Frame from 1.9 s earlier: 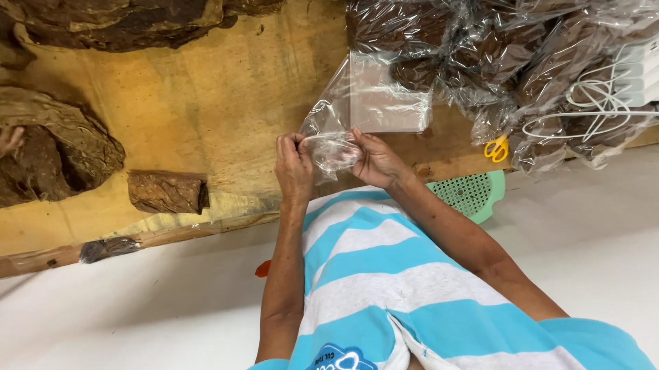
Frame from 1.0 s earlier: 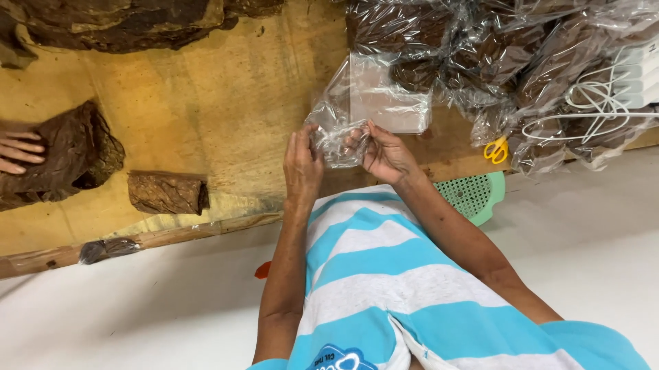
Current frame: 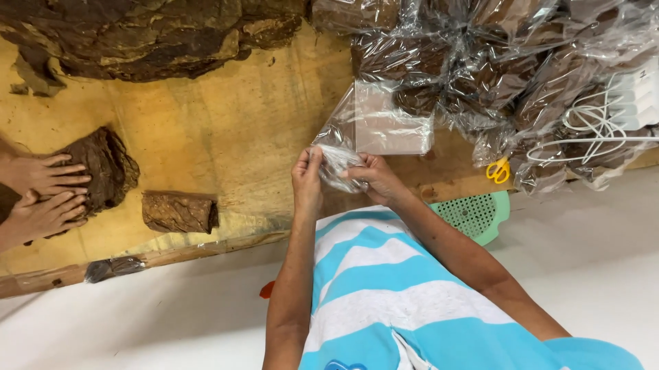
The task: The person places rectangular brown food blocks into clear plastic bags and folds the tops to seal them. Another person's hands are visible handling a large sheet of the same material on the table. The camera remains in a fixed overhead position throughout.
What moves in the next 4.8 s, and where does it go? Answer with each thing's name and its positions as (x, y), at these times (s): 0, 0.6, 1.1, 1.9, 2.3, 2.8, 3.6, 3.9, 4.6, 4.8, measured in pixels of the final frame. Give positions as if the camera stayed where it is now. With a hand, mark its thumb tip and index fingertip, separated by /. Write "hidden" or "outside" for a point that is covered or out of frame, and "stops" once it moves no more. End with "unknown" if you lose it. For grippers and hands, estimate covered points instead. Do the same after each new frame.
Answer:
clear plastic bag: (339, 164) (334, 163) (362, 129) (361, 116) (365, 109) (359, 112) (345, 141) (356, 134) (371, 138) (366, 136)
folded brown leaf block: (179, 212) (179, 212) (179, 212) (219, 190) (352, 152) (352, 149) (342, 157) (353, 149) (369, 146) (364, 144)
left hand: (318, 149)/(321, 152) (313, 147)/(316, 146) (289, 167)/(276, 149) (248, 199)/(222, 180) (364, 157)/(357, 135) (356, 141)/(349, 138) (338, 148)/(337, 143) (340, 165)/(339, 143) (358, 158)/(356, 151) (357, 151)/(354, 149)
right hand: (334, 171)/(343, 166) (337, 175)/(339, 166) (366, 130)/(380, 127) (366, 118)/(368, 106) (362, 120)/(362, 112) (359, 127)/(351, 112) (349, 180)/(341, 177) (355, 173)/(357, 155) (356, 181)/(347, 177) (368, 197)/(359, 170)

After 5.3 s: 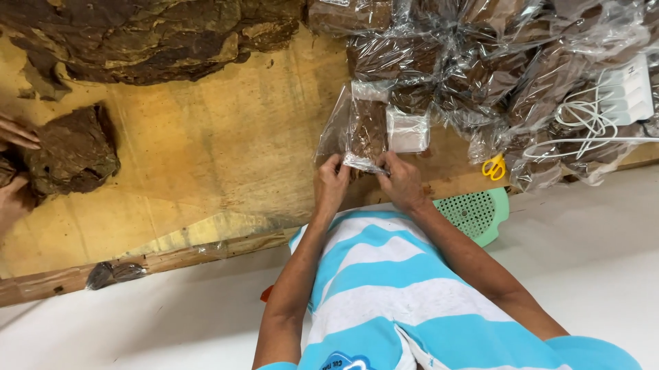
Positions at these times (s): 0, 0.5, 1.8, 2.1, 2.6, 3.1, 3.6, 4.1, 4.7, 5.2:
clear plastic bag: (367, 132) (342, 149) (306, 106) (364, 28) (364, 28) (364, 28) (364, 28) (364, 28) outside outside
folded brown leaf block: (367, 134) (333, 145) (314, 91) (360, 30) (360, 30) (360, 30) (360, 30) (360, 30) outside outside
left hand: (348, 160)/(349, 165) (373, 168)/(369, 160) (273, 168)/(258, 156) (271, 169)/(263, 158) outside outside outside (497, 301)/(498, 303) (319, 197)/(320, 203) (310, 189)/(313, 196)
right hand: (376, 172)/(378, 166) (369, 146)/(373, 136) (305, 96)/(306, 83) outside (390, 197)/(386, 182) (439, 227)/(435, 217) (432, 216)/(431, 206) (394, 105)/(363, 86) outside outside

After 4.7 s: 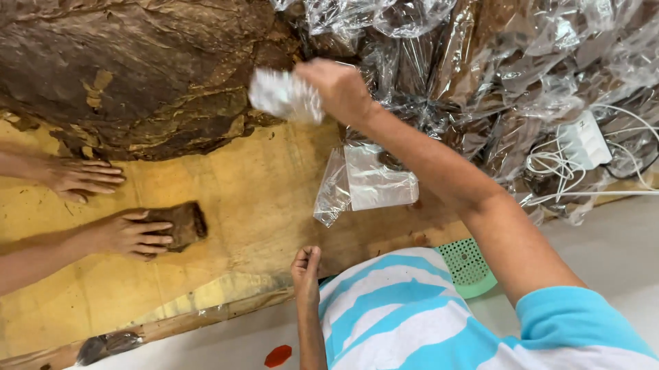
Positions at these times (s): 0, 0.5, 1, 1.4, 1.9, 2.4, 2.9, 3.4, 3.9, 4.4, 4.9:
clear plastic bag: (290, 92) (328, 32) hidden hidden hidden hidden hidden hidden hidden hidden hidden
folded brown leaf block: (301, 90) (328, 40) hidden hidden hidden hidden hidden hidden hidden hidden hidden
clear plastic bag: (333, 189) (333, 189) (333, 189) (336, 185) (332, 186) (329, 185) (310, 190) (302, 194) (309, 195) (312, 191) (275, 204)
left hand: (316, 249)/(317, 255) (307, 242)/(310, 249) (333, 217)/(311, 205) (327, 206)/(322, 212) (324, 205)/(308, 195) (306, 201)/(306, 201) (296, 208)/(292, 212) (266, 210)/(269, 215) (274, 193)/(278, 201) (318, 198)/(309, 200) (215, 204)/(216, 210)
right hand: (311, 70)/(296, 72) (342, 5)/outside (365, 208)/(361, 192) (363, 222)/(361, 201) (363, 220)/(361, 200) (365, 221)/(363, 202) (342, 219)/(335, 202) (344, 219)/(339, 200) (345, 220)/(339, 200) (312, 207)/(311, 199) (389, 185)/(394, 182)

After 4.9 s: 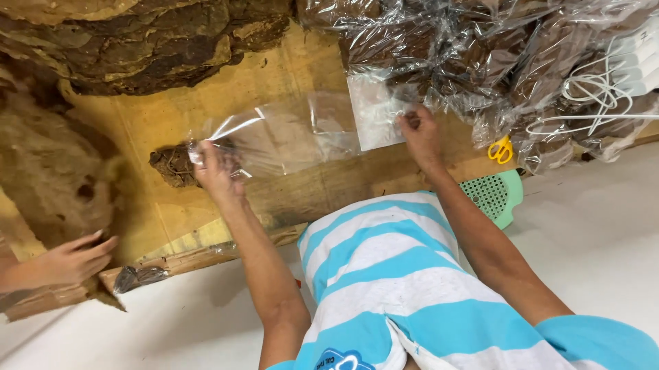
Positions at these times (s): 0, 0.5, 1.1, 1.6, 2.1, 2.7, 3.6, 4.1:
clear plastic bag: (270, 139) (257, 153) (253, 227) (243, 198) (293, 165) (306, 154) (306, 154) (301, 152)
clear plastic bag: (335, 125) (322, 125) (312, 119) stops
left hand: (204, 139)/(206, 145) (228, 142)/(229, 146) (216, 238)/(229, 236) (198, 191)/(208, 190) (216, 150)/(220, 152) (250, 126)/(249, 124) (336, 155)/(338, 151) (333, 155)/(333, 149)
right hand: (397, 117)/(403, 113) (292, 159)/(277, 129) (312, 139)/(306, 136) (324, 159)/(311, 169) (377, 153)/(360, 139) (370, 151)/(369, 148) (357, 144)/(364, 146) (357, 142)/(364, 146)

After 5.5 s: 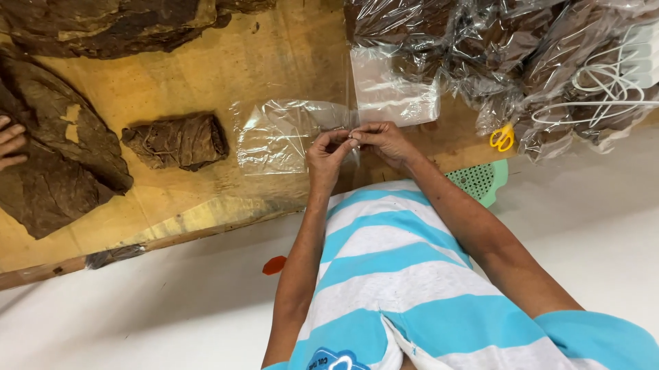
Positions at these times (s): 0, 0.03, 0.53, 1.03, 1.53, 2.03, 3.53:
clear plastic bag: (295, 137) (295, 137) (292, 136) (312, 122) (350, 140) (305, 119) (362, 109)
left hand: (358, 140)/(349, 131) (358, 140)/(348, 132) (331, 136)/(331, 135) (311, 136)/(313, 136) (343, 140)/(348, 146) (323, 111)/(326, 107) (318, 89)/(319, 94)
right hand: (352, 134)/(350, 131) (352, 134)/(349, 131) (350, 138)/(349, 136) (342, 149)/(349, 135) (354, 106)/(356, 118) (355, 124)/(373, 103) (378, 80)/(341, 63)

